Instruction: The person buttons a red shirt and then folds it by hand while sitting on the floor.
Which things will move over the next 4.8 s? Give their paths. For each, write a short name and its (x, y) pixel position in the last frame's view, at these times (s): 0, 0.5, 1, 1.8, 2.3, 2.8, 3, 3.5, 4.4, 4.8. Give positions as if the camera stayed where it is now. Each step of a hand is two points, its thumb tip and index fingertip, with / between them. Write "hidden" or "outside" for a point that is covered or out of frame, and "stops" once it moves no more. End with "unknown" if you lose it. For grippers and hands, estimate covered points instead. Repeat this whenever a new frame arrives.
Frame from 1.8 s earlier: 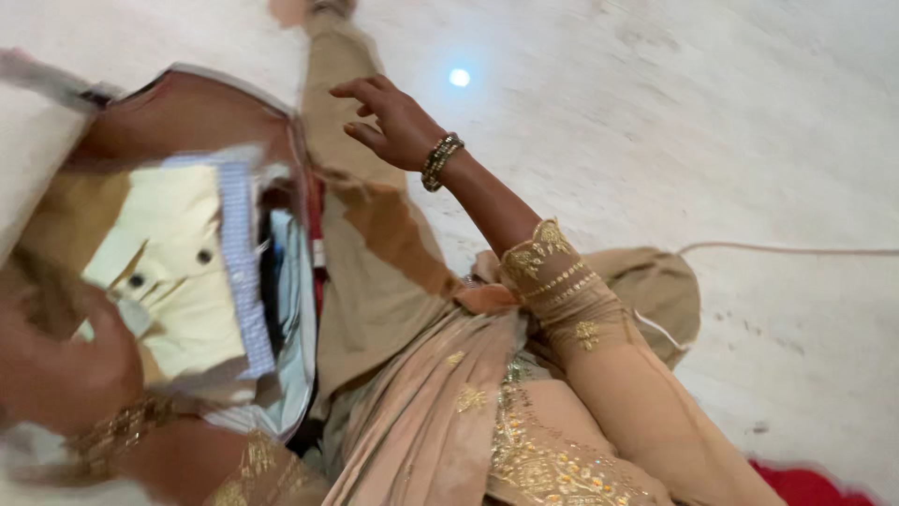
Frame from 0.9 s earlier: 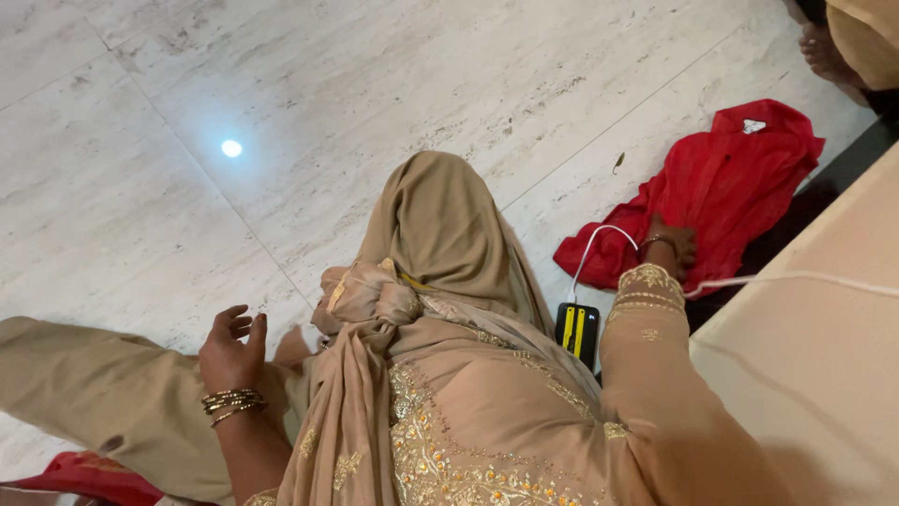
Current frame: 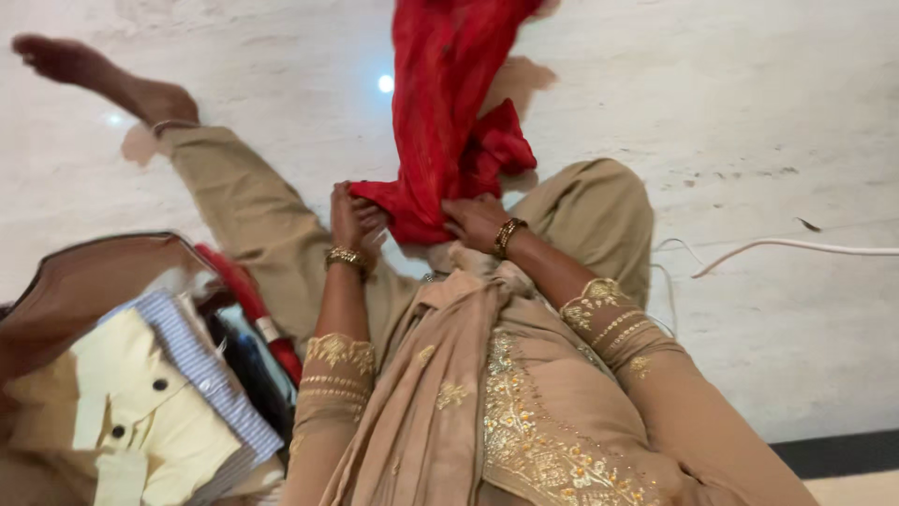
red shirt: (447, 119) (378, 148) (391, 175) (370, 154) (379, 176) (357, 178) (347, 186) (373, 183) (404, 182) (352, 183)
left hand: (340, 180)/(358, 186) (387, 176)/(370, 171) (423, 194)/(425, 211) (335, 179)/(324, 173) (326, 165)/(280, 175) (325, 155)/(313, 140) (385, 185)/(390, 157) (351, 172)/(344, 148) (360, 211)/(364, 196) (312, 156)/(321, 152)
right hand: (454, 217)/(457, 205) (442, 216)/(447, 208) (457, 151)/(452, 146) (468, 115)/(471, 112) (449, 189)/(458, 182) (468, 133)/(472, 109) (462, 128)/(464, 83) (509, 104)/(512, 91) (511, 121)/(509, 115) (508, 94)/(518, 71)

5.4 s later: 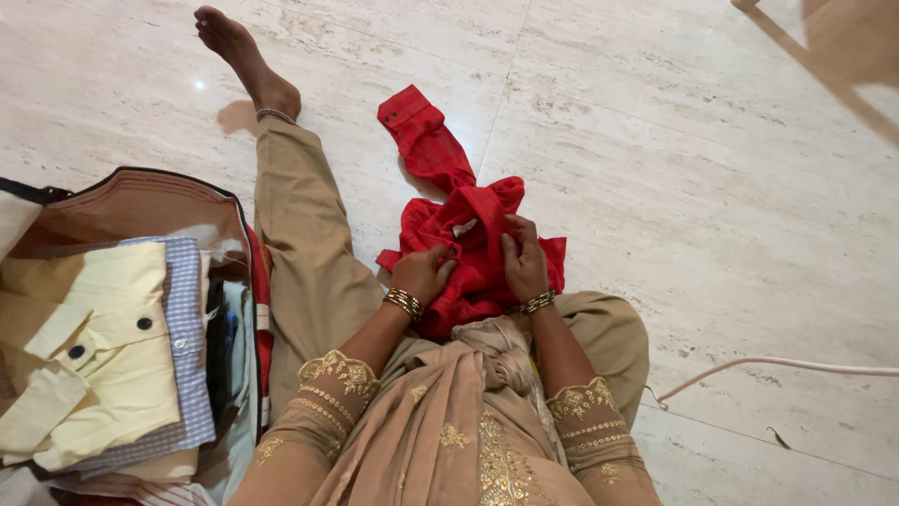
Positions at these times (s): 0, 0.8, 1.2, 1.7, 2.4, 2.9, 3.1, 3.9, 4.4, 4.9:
red shirt: (468, 246) (469, 235) (476, 239) (477, 236) (466, 237) (470, 235) (473, 235) (451, 232) (460, 253) (461, 250)
left hand: (455, 258)/(446, 252) (439, 243)/(439, 235) (430, 237)/(428, 231) (434, 236)/(426, 222) (454, 251)/(456, 252) (457, 255)/(457, 258) (456, 255)/(453, 263) (479, 262)/(484, 232) (444, 250)/(451, 227) (482, 264)/(459, 234)
right hand: (497, 239)/(507, 217) (485, 242)/(496, 231) (544, 195)/(560, 188) (543, 160)/(549, 161) (469, 255)/(475, 257) (465, 266)/(464, 259) (461, 271)/(458, 257) (494, 255)/(490, 250) (490, 266)/(485, 240) (502, 256)/(506, 228)

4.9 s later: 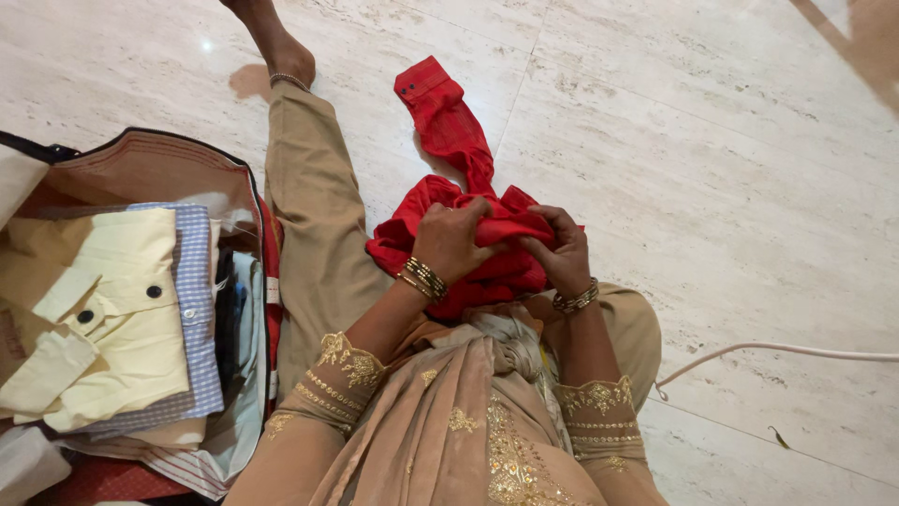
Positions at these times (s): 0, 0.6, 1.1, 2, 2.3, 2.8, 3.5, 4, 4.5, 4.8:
red shirt: (485, 232) (492, 236) (498, 234) (493, 235) (483, 227) (483, 217) stops
left hand: (506, 248)/(485, 216) (490, 245)/(489, 204) (441, 233)/(438, 211) (461, 230)/(473, 213) (399, 194)/(406, 179) (420, 186)/(418, 170) (465, 229)/(468, 212) (486, 244)/(484, 233) (478, 241)/(475, 224) (478, 245)/(473, 236)
right hand: (525, 241)/(531, 213) (578, 209)/(578, 213) (647, 203)/(640, 213) (527, 229)/(521, 210) (586, 221)/(581, 200) (579, 205)/(587, 198) (492, 236)/(502, 223) (492, 249)/(491, 228) (489, 250)/(486, 232) (488, 250)/(485, 233)

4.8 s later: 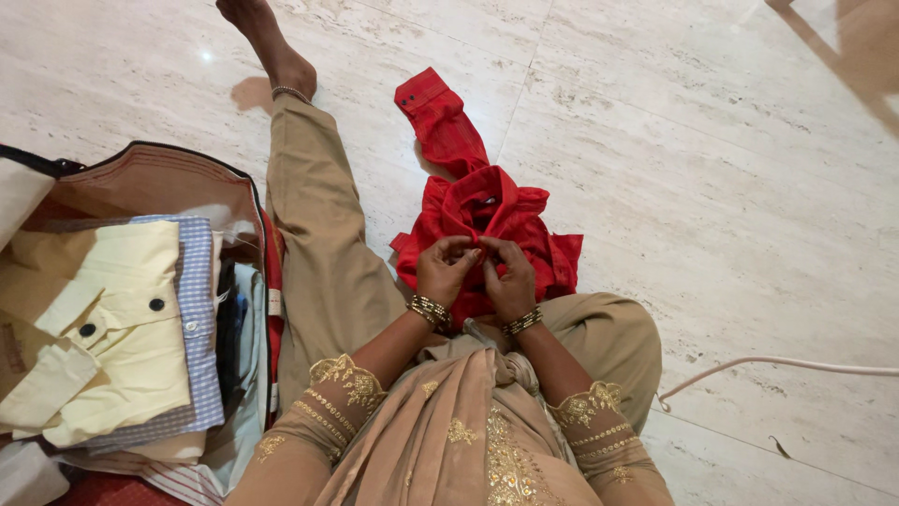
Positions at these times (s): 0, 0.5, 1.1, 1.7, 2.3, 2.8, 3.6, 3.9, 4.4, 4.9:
red shirt: (480, 225) (479, 233) (483, 233) (486, 238) (483, 234) (483, 230) (495, 236) stops
left hand: (477, 252)/(472, 243) (473, 254)/(474, 257) (471, 261)/(464, 260) (470, 261)/(470, 263) (477, 267)/(479, 266) (477, 263)/(478, 263) (475, 266)/(477, 267) (475, 266)/(472, 268) (475, 261)/(465, 252) (467, 261)/(467, 247)
right hand: (487, 257)/(483, 240) (484, 266)/(488, 243) (495, 253)/(503, 256) (480, 270)/(482, 268) (497, 266)/(489, 272) (487, 270)/(498, 274) (488, 271)/(490, 276) (481, 272)/(485, 268) stops

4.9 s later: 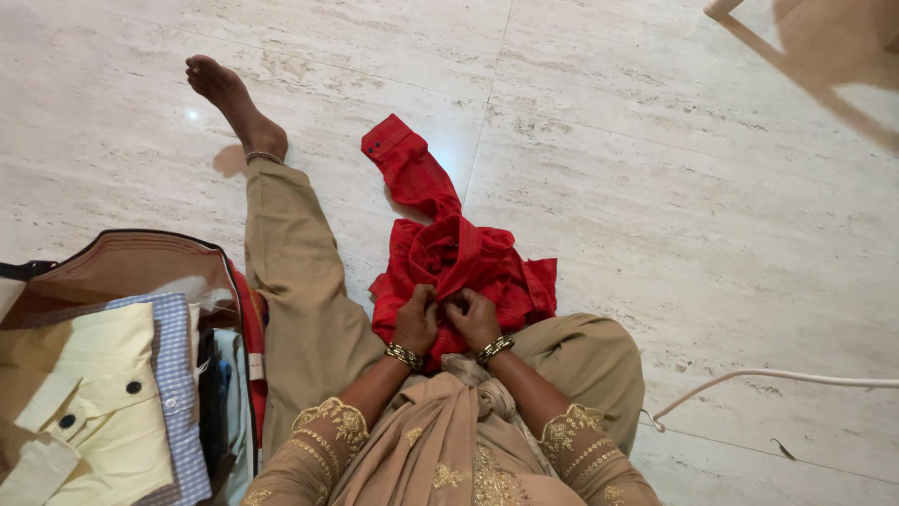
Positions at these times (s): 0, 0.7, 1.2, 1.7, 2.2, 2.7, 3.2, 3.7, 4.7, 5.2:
red shirt: (457, 271) (452, 271) (452, 271) (459, 249) (484, 209) (481, 231) (485, 237) (475, 249) (461, 253) (464, 253)
left hand: (434, 302)/(432, 289) (433, 302)/(421, 287) (441, 295)/(433, 280) (463, 177)/(457, 153) (444, 116)/(442, 84) (472, 140)/(471, 101) (473, 239)/(469, 222) (452, 264)/(446, 253) (447, 269)/(439, 265) (446, 266)/(446, 264)
right hand: (447, 304)/(449, 301) (441, 302)/(444, 295) (452, 293)/(452, 287) (506, 240)/(502, 234) (601, 201)/(615, 188) (512, 224)/(530, 195) (488, 226)/(488, 223) (486, 246)/(482, 248) (455, 266)/(459, 263) (453, 273)/(455, 269)

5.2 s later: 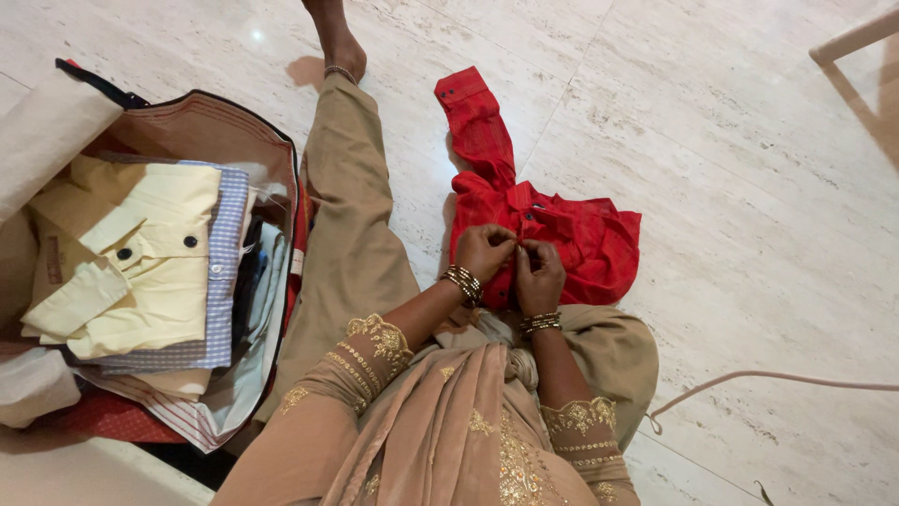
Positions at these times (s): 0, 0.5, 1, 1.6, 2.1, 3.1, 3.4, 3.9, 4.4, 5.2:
red shirt: (537, 232) (538, 230) (535, 228) (536, 228) (536, 228) (543, 231) (552, 218) (551, 228) (545, 223) (541, 219)
left hand: (513, 240)/(512, 238) (511, 242)/(515, 238) (512, 241)/(514, 239) (512, 240)/(514, 238) (510, 242)/(509, 246) (516, 243)/(519, 228) (531, 179)/(528, 173) (551, 195)/(549, 173) (539, 237)/(531, 231) (528, 226)/(530, 222)
right hand: (522, 247)/(525, 245) (522, 248)/(525, 245) (523, 248)/(525, 247) (521, 246)/(524, 244) (518, 250)/(516, 249) (527, 244)/(527, 237) (548, 237)/(552, 225) (566, 229)/(563, 227) (555, 230)/(557, 228) (538, 235)/(541, 230)

